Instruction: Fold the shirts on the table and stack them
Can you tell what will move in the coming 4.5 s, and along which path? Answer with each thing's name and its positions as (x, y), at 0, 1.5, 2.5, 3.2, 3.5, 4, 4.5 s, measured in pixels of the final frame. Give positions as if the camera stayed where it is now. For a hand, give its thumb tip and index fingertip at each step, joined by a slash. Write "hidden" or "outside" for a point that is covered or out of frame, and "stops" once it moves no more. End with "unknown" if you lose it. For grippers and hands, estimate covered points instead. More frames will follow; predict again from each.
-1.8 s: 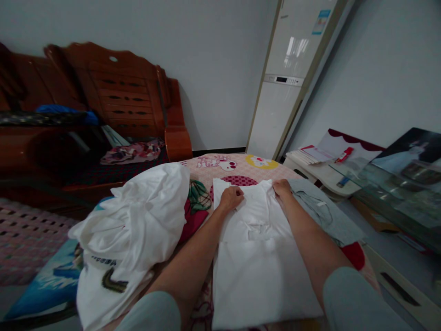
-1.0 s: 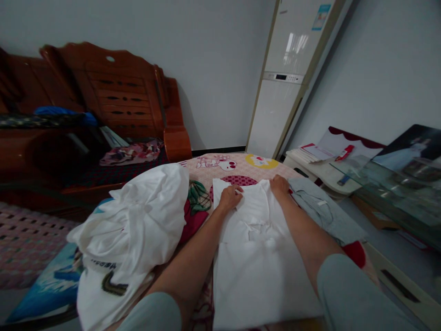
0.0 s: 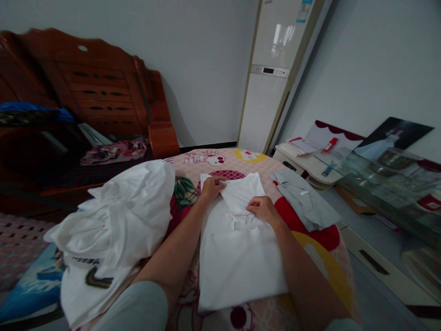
folded white T-shirt: (240, 235) (239, 237) (242, 237) (245, 232) (246, 234) (240, 211) (236, 212)
left hand: (225, 186)/(226, 181) (233, 196)/(238, 190) (233, 195)/(233, 198) (229, 241)/(227, 236) (229, 229)/(232, 229) (217, 182)/(221, 180) (225, 194)/(227, 182)
right hand: (248, 208)/(248, 209) (237, 224)/(239, 224) (248, 213)/(244, 212) (273, 236)/(275, 235) (276, 222)/(273, 223) (260, 177)/(256, 176) (250, 190)/(247, 183)

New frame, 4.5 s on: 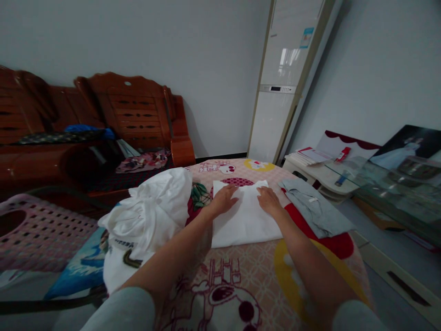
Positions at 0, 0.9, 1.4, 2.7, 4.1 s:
left hand: (235, 199)/(238, 188) (231, 207)/(232, 198) (214, 196)/(215, 191) (213, 199)/(218, 194) (226, 204)/(228, 195)
right hand: (258, 196)/(256, 189) (267, 203)/(266, 199) (267, 190)/(270, 193) (256, 202)/(259, 194) (205, 274)/(197, 253)

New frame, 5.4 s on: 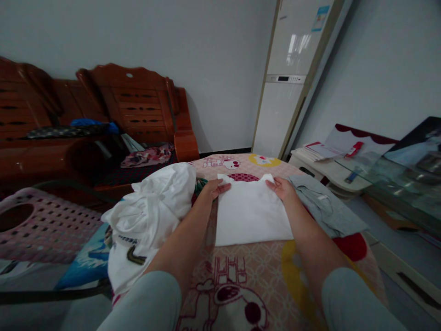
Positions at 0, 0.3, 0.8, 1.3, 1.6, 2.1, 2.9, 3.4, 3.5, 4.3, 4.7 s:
folded white T-shirt: (251, 211) (253, 208) (254, 219) stops
left hand: (223, 181)/(223, 178) (217, 175)/(223, 176) (228, 210)/(227, 207) (230, 218)/(231, 214) (227, 212)/(228, 211) (248, 221)/(253, 208) (250, 225)/(255, 213) (256, 232)/(259, 216) (256, 232)/(259, 216) (251, 225)/(253, 207) (240, 209)/(242, 199)
right hand: (274, 177)/(275, 174) (285, 176)/(283, 175) (284, 205)/(284, 203) (284, 210)/(283, 206) (286, 209)/(284, 206) (268, 213)/(261, 206) (273, 217)/(264, 215) (271, 210)/(265, 208) (266, 207)/(261, 199) (268, 209)/(266, 196) (268, 210)/(266, 201)

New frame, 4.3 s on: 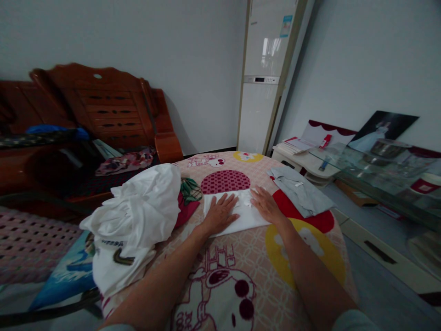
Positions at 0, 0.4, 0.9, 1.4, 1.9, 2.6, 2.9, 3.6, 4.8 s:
folded white T-shirt: (240, 211) (240, 211) (240, 211) (240, 211) (240, 211) (240, 211) (264, 184) (303, 183) (299, 190)
left hand: (237, 215)/(238, 199) (226, 202)/(228, 192) (205, 199)/(204, 203) (212, 204)/(204, 211) unknown
right hand: (252, 199)/(250, 188) (252, 200)/(250, 193) (266, 197)/(265, 198) (264, 197)/(265, 196) (264, 197)/(265, 197) (266, 199)/(267, 199) (292, 184)/(291, 185) (318, 192)/(320, 194) (256, 202)/(254, 204)

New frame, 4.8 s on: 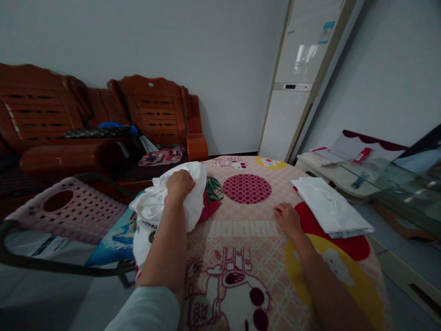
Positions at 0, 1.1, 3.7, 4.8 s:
crumpled plain white shirt: (176, 195) (257, 206) (255, 204) (252, 201)
left hand: (191, 182)/(191, 182) (231, 186)/(233, 186) (242, 194)/(238, 197) (238, 172)/(236, 179)
right hand: (276, 211)/(273, 212) (294, 201)/(289, 203) (288, 200)/(286, 207) (280, 202)/(280, 206)

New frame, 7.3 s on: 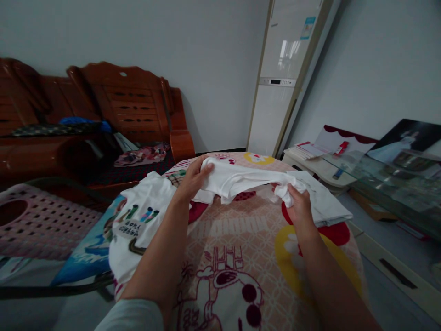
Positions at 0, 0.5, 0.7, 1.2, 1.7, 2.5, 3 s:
crumpled plain white shirt: (247, 180) (265, 239) (255, 178) (242, 185) (243, 188) (244, 209) (241, 209)
left hand: (213, 163)/(215, 166) (247, 202)/(245, 205) (209, 154)/(211, 147) (228, 201)/(229, 186) (236, 197)/(227, 202) (229, 197)/(227, 197) (212, 193)/(212, 193)
right hand: (287, 184)/(291, 177) (331, 201)/(322, 195) (308, 182)/(308, 169) (262, 200)/(270, 211) (276, 192)/(274, 188) (268, 198)/(266, 196) (274, 197)/(272, 197)

